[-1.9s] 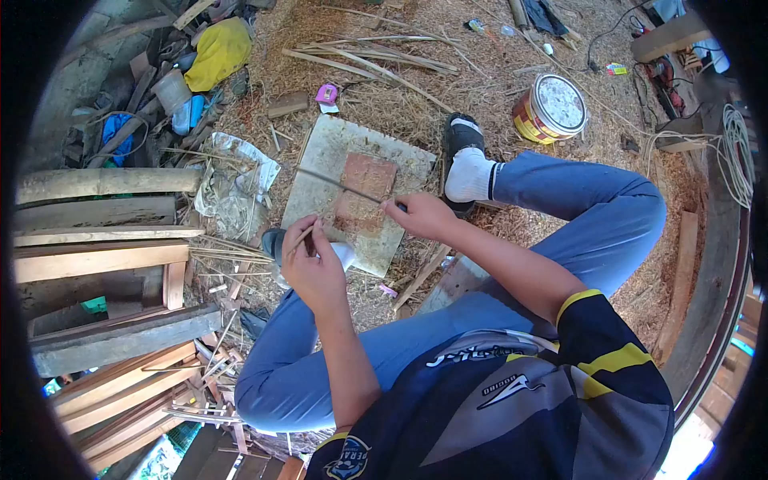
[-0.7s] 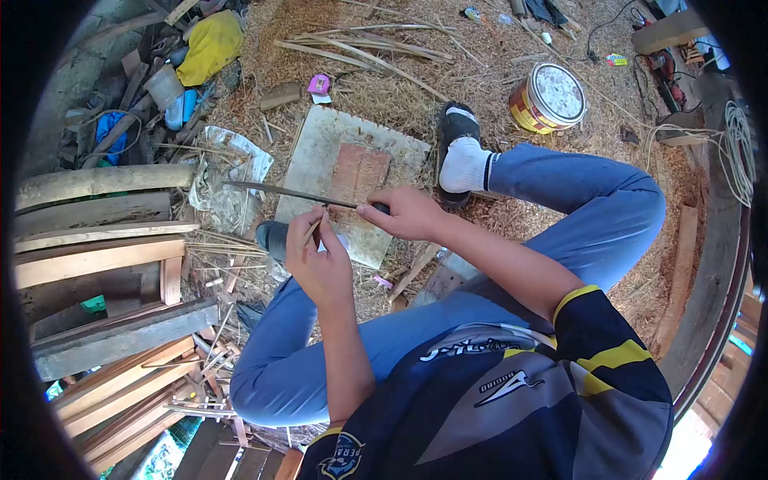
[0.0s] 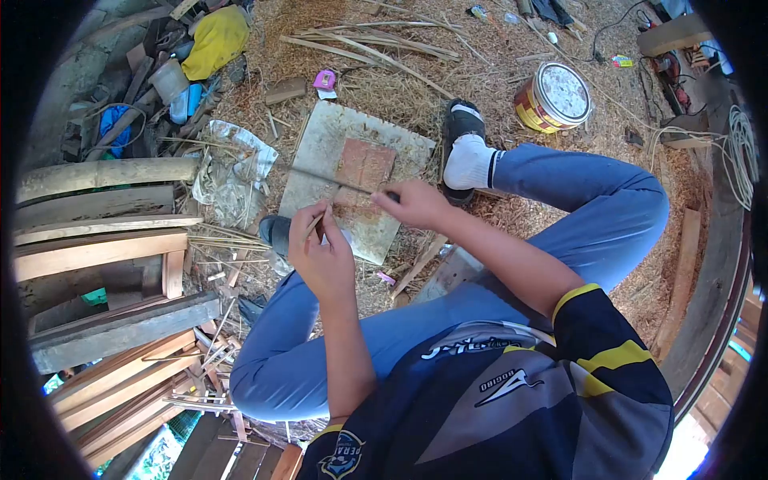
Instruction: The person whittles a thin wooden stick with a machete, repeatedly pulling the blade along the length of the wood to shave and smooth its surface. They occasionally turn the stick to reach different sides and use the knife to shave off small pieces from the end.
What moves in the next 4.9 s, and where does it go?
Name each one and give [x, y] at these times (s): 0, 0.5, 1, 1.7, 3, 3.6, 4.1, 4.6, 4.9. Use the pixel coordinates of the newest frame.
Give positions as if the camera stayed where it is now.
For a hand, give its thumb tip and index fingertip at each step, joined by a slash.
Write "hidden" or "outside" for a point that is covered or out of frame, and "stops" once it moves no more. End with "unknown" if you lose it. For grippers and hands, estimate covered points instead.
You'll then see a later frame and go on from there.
machete with black handle: [346, 185] [346, 181] [378, 170] [393, 170] [357, 180] [368, 177] [372, 176] [387, 170] [388, 170]
thin wooden stick: [330, 202] [331, 197] [327, 198] [322, 201] [299, 199] stops
left hand: [323, 211]/[324, 207] [323, 209]/[323, 206] [318, 211]/[318, 207] [312, 207]/[313, 207] [276, 206]/[277, 209] [265, 208]/[265, 211] stops
right hand: [374, 198]/[391, 205] [383, 195]/[402, 202] [398, 184]/[418, 197] [412, 182]/[433, 195] [392, 195]/[412, 203] [400, 190]/[420, 199] [408, 191]/[427, 199] stops

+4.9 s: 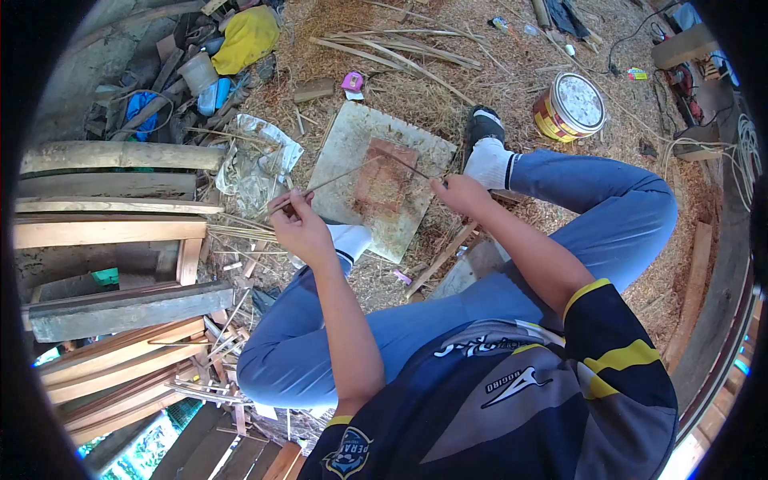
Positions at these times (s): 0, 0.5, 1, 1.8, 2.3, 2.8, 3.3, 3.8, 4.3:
machete with black handle: [412, 168] [382, 176] [412, 168] [386, 174] [415, 169] [394, 173] [413, 170] [413, 168] outside
thin wooden stick: [323, 184] [323, 182] [325, 181] [326, 181] [326, 180] [326, 182] [326, 183] [332, 178] [159, 153]
left hand: [292, 191]/[293, 194] [296, 190]/[294, 193] [296, 188]/[296, 191] [304, 184]/[303, 186] [302, 185]/[301, 186] [301, 186]/[300, 188] [307, 184]/[306, 187] [304, 186]/[304, 188] [108, 288]/[113, 278]
right hand: [429, 183]/[445, 193] [416, 193]/[436, 204] [432, 181]/[450, 193] [420, 191]/[440, 200] [437, 182]/[454, 194] [423, 190]/[443, 200] [432, 184]/[450, 197] [432, 180]/[455, 200] [511, 37]/[526, 75]

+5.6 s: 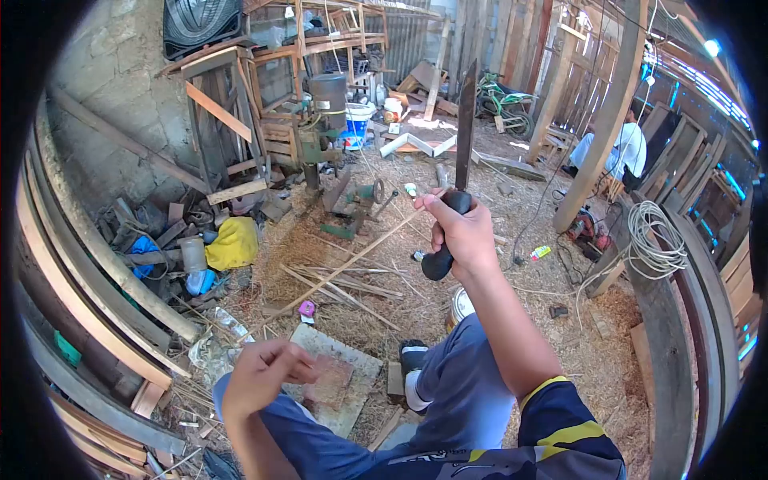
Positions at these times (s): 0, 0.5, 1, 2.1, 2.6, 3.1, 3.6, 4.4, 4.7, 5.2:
machete with black handle: [463, 162] [400, 158] [260, 206] [257, 274] [271, 273] [277, 226] [285, 254] [283, 252] [293, 233] [311, 196]
thin wooden stick: [350, 262] [353, 284] [275, 294] [278, 293] [287, 303] [292, 314] [297, 317] [295, 310] [298, 317] [288, 299]
left hand: [296, 349]/[307, 364] [354, 274]/[365, 275] [269, 259]/[285, 263] [280, 275]/[294, 282] [285, 280]/[298, 290] [293, 283]/[305, 292] [298, 291]/[308, 302] [297, 288]/[310, 299] [300, 291]/[313, 306] [280, 281]/[292, 283]
right hand: [429, 194]/[428, 201] [382, 212]/[385, 216] [308, 241]/[328, 228] [304, 277]/[324, 252] [313, 271]/[335, 248] [323, 252]/[341, 236] [333, 259]/[351, 239] [329, 261]/[356, 242] [337, 247]/[360, 236] [332, 214]/[341, 247]

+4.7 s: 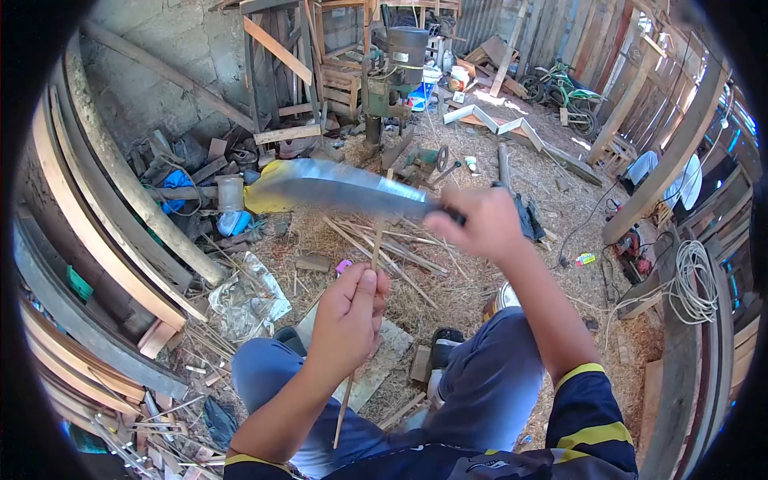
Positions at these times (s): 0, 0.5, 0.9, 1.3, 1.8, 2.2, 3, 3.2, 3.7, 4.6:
machete with black handle: [370, 194] [402, 154] [393, 165] [356, 206] [309, 251] [290, 269] [301, 212] [305, 218] [335, 243] [425, 292]
thin wooden stick: [366, 302] [357, 278] [324, 256] [300, 249] [275, 291] [279, 295] [271, 256] [260, 265] [277, 309] [324, 335]
left hand: [374, 271]/[387, 291] [350, 254]/[365, 258] [314, 244]/[329, 243] [291, 245]/[299, 241] [267, 284]/[265, 280] [256, 283]/[267, 276] [226, 258]/[231, 238] [189, 253]/[198, 228] [185, 285]/[196, 274] [307, 331]/[306, 329]
right hand: [424, 222]/[450, 212] [426, 181]/[425, 221] [421, 184]/[417, 232] [394, 219]/[388, 264] [339, 312]/[350, 300] [324, 336]/[336, 318] [338, 300]/[350, 283] [346, 301]/[356, 285] [377, 293]/[387, 287] [452, 329]/[464, 325]

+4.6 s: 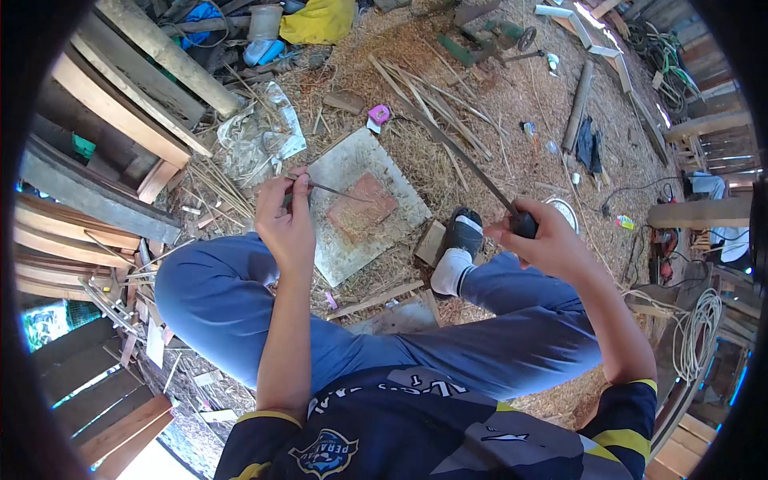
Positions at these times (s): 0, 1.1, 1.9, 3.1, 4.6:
machete with black handle: [475, 170] [301, 211] [308, 227] [331, 213] [348, 207]
thin wooden stick: [324, 188] [297, 231] [326, 236] [339, 231] [334, 227]
left hand: [302, 179]/[302, 176] [291, 236]/[289, 221] [317, 264]/[320, 258] [328, 264]/[332, 258] [315, 256]/[320, 250]
right hand: [493, 235]/[508, 235] [325, 254]/[334, 268] [339, 269]/[347, 274] [348, 252]/[354, 263] [361, 238]/[363, 251]

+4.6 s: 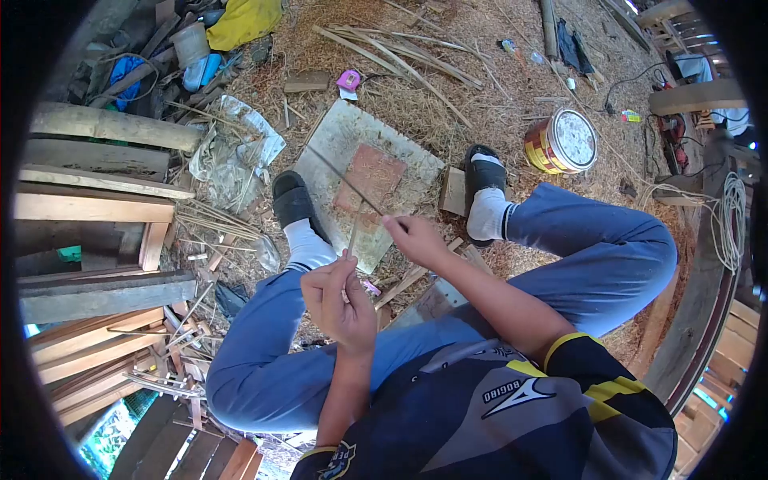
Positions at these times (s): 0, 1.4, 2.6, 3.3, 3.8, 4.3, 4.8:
machete with black handle: [356, 191] [363, 192] [356, 207] [365, 203] [397, 190] [502, 124] [704, 54]
thin wooden stick: [355, 226] [344, 225] [335, 227] [338, 226] [335, 225] [333, 200] [496, 178]
left hand: [346, 267]/[350, 258] [322, 257]/[318, 249] [301, 248]/[297, 242] [305, 240]/[302, 235] [302, 243]/[299, 236] [226, 286]/[228, 276] [231, 322]/[189, 292]
right hand: [384, 220]/[390, 231] [391, 218]/[399, 229] [392, 228]/[410, 239] [398, 225]/[416, 234] [415, 207]/[431, 223] [468, 134]/[456, 144] [638, 50]/[651, 77]

